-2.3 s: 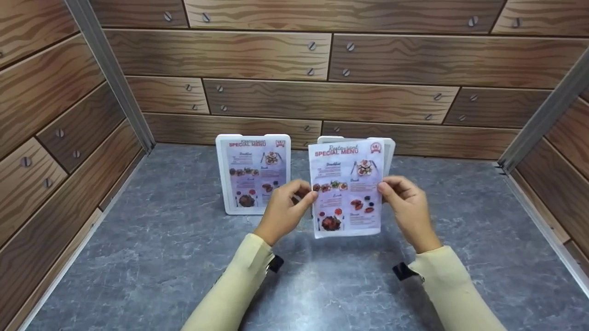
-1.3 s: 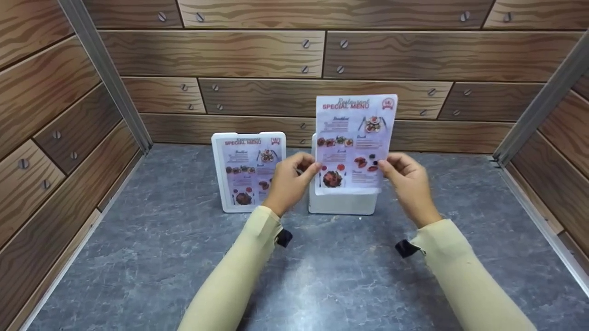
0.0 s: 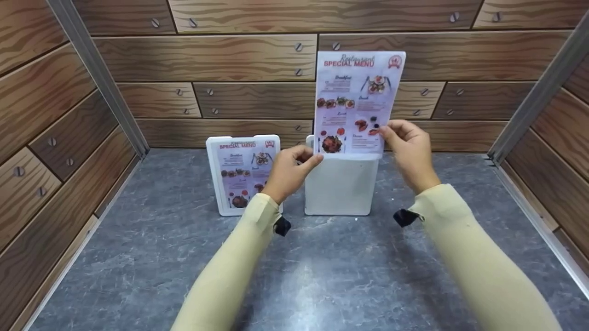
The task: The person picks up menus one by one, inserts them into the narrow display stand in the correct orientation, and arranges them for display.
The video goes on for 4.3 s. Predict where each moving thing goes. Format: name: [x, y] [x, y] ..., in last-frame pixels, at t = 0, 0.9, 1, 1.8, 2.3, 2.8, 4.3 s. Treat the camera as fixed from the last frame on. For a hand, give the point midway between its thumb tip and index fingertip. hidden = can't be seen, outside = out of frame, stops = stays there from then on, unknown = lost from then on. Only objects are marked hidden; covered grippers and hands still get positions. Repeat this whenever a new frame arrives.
printed special menu sheet: [354, 109] [354, 86] [355, 86] [356, 84] [356, 87] [358, 88] [355, 92]
left hand: [329, 163] [324, 136] [324, 135] [326, 131] [326, 133] stops
right hand: [385, 133] [386, 114] [385, 113] [385, 112] [385, 115] [385, 117] [383, 102]

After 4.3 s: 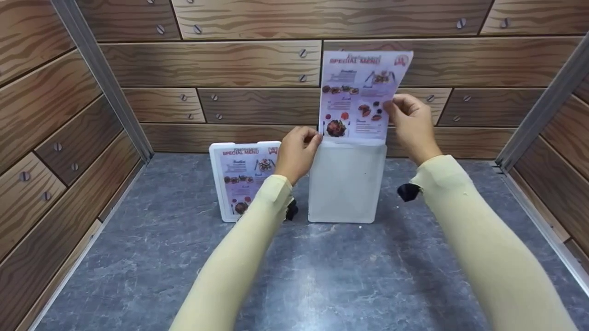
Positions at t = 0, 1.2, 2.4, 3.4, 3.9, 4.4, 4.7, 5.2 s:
printed special menu sheet: [359, 99] [363, 97] [379, 108] [374, 106] [362, 115] [354, 122] [354, 126] [350, 132]
right hand: [387, 109] [390, 113] [391, 139] [395, 129] [388, 123] [387, 126] stops

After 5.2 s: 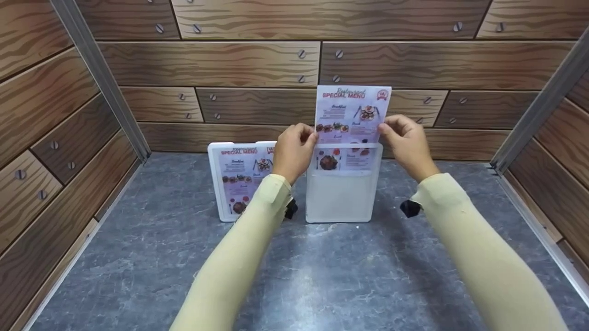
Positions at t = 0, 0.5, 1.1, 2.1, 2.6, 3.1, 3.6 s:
printed special menu sheet: [348, 132] [347, 141] [347, 151] [345, 161] [346, 156] [343, 170] hidden
right hand: [385, 132] [383, 137] [383, 142] [381, 144] [384, 136] [380, 145] unknown

